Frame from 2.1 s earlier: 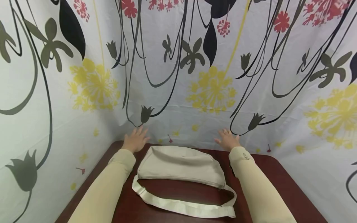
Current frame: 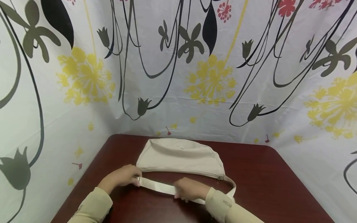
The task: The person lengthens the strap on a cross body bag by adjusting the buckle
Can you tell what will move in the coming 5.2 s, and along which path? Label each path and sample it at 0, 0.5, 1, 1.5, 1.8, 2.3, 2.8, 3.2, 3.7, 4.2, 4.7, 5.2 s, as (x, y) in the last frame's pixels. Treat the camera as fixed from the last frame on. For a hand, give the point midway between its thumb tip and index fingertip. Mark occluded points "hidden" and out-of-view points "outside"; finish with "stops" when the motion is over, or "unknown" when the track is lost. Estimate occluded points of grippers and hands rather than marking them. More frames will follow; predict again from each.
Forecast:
left hand: (142, 185) (141, 182) (141, 180) (138, 178) (140, 178) (144, 178) (146, 177) (148, 177) (151, 177) (152, 173) (149, 175) (150, 175)
right hand: (179, 198) (211, 194) (224, 191) (224, 186) (226, 186) (219, 184) (189, 175) (162, 176) (157, 176) (159, 177) (158, 178) (156, 178)

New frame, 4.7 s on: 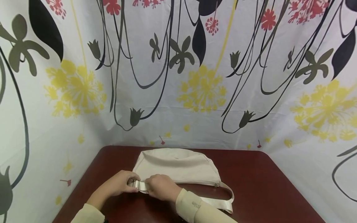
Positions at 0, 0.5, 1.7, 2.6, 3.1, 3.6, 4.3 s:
right hand: (152, 189) (149, 190) (152, 190) (148, 188) (145, 185) stops

